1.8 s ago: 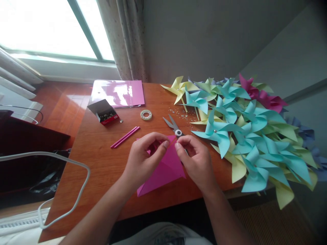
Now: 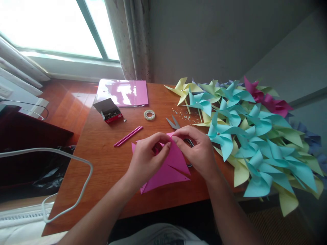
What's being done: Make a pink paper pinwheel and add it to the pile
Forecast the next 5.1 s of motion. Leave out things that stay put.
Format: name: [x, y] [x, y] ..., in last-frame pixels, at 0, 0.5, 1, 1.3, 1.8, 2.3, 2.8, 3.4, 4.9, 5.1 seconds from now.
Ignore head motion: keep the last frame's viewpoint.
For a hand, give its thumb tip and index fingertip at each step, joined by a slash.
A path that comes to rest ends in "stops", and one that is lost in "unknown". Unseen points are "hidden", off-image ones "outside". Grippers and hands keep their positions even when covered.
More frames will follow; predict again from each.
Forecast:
right hand: [174, 137]/[171, 138] [175, 144]/[167, 143] [178, 143]/[172, 139] [174, 142]/[172, 140] [175, 143]/[174, 143] [175, 142]/[174, 144] [176, 144]/[174, 148] [177, 143]/[174, 147] [177, 145]/[172, 147] [175, 149]/[170, 145]

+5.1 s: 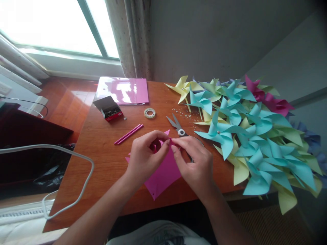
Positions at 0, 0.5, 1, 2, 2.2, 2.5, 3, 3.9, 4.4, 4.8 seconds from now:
pink paper square with diagonal cuts: [162, 167] [164, 162] [163, 163] [167, 166] [167, 166] [167, 166] [168, 166] [169, 164] stops
black and white scissors: [182, 133] [182, 133] [182, 133] [182, 133] [182, 133] [182, 133] [183, 134] [189, 147] stops
left hand: [168, 142]/[169, 144] [168, 139]/[169, 142] [168, 140]/[170, 141] [176, 144]/[174, 147] [173, 145]/[173, 148] [173, 144]/[173, 147] [173, 143]/[172, 146] [173, 144]/[177, 143] stops
right hand: [175, 147]/[170, 143] [174, 147]/[168, 139] [174, 148]/[169, 138] [178, 142]/[176, 145] [177, 142]/[176, 147] [187, 138]/[185, 133] [187, 150]/[192, 137] [193, 161]/[191, 143] stops

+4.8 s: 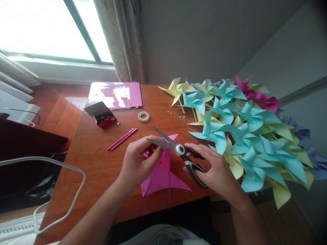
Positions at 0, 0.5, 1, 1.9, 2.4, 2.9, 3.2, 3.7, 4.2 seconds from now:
pink paper square with diagonal cuts: [162, 167] [161, 168] [161, 170] [157, 168] [157, 168] [158, 169] [158, 172] stops
black and white scissors: [181, 150] [180, 150] [188, 142] [179, 134] stops
left hand: [163, 148]/[169, 145] [163, 147]/[168, 146] [167, 147]/[167, 149] [162, 142]/[160, 146] [162, 142]/[160, 145] [165, 144]/[163, 146] [169, 145]/[165, 149] [167, 147]/[166, 149] [168, 149]/[169, 153]
right hand: [187, 165]/[184, 145] [187, 165]/[184, 145] [186, 161]/[189, 143] [181, 147]/[186, 136] [184, 149]/[184, 137] [171, 147]/[169, 145] [169, 144]/[166, 147] [170, 146]/[167, 148] [171, 146]/[170, 151]

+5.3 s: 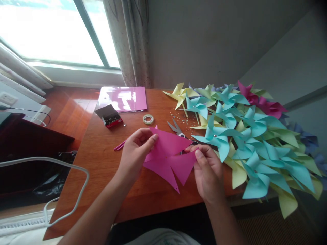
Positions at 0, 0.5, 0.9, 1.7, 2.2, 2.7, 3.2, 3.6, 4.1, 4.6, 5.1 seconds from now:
pink paper square with diagonal cuts: [168, 155] [160, 157] [162, 164] [161, 167] stops
left hand: [159, 136]/[155, 134] [159, 137]/[157, 137] [166, 144]/[166, 145] [167, 143]/[168, 146] [168, 144]/[169, 148] [168, 144]/[167, 145] [168, 145]/[167, 147] [168, 144]/[167, 146] [167, 146]/[168, 147] stops
right hand: [197, 151]/[195, 151] [190, 155]/[189, 157] [176, 141]/[172, 141] [171, 147]/[163, 143] [171, 143]/[167, 142] [171, 143]/[169, 145] [170, 143]/[169, 145] [171, 144]/[169, 146] [171, 144]/[169, 146] [172, 144]/[171, 147] [172, 145]/[170, 149]

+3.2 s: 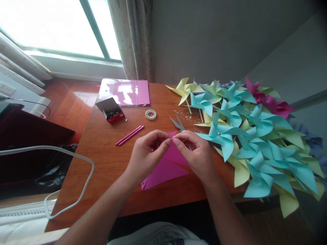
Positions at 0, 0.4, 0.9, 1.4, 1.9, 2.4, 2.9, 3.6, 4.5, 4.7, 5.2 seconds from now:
right hand: [175, 140]/[173, 142] [175, 140]/[173, 142] [175, 141]/[173, 143] [176, 141]/[175, 144] [176, 142]/[174, 146] [176, 142]/[175, 146] [175, 143]/[172, 144] [175, 144]/[170, 140] [173, 147]/[167, 139] [173, 149]/[166, 141] [176, 141]/[172, 142]

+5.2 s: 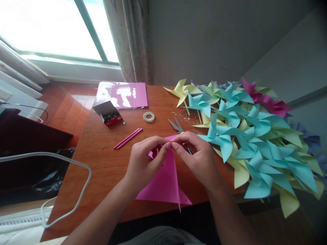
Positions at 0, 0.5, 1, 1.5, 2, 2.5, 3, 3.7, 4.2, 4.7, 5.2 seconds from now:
pink paper square with diagonal cuts: [163, 173] [167, 171] [165, 171] [161, 171] [163, 170] [163, 169] [162, 169] [162, 169] [163, 170] [137, 180] [137, 172]
black and white scissors: [182, 133] [182, 133] [182, 133] [182, 133] [184, 137] [191, 142] [181, 150] [183, 151] [185, 150] [190, 143] [192, 145]
left hand: [171, 145]/[171, 150] [172, 146]/[173, 149] [172, 148]/[172, 148] [169, 145]/[171, 147] [168, 145]/[170, 147] [168, 144]/[169, 146] [168, 143]/[173, 142] [168, 145]/[173, 143] [168, 146]/[171, 146] [167, 141]/[168, 145] [166, 177]/[165, 176]
right hand: [174, 144]/[170, 145] [175, 144]/[173, 147] [175, 143]/[173, 147] [182, 142]/[178, 140] [188, 152]/[192, 138] [188, 163]/[192, 143] [182, 166]/[184, 147] [183, 167]/[185, 147] [183, 168]/[185, 149] [186, 161]/[189, 147] [188, 161]/[190, 149]

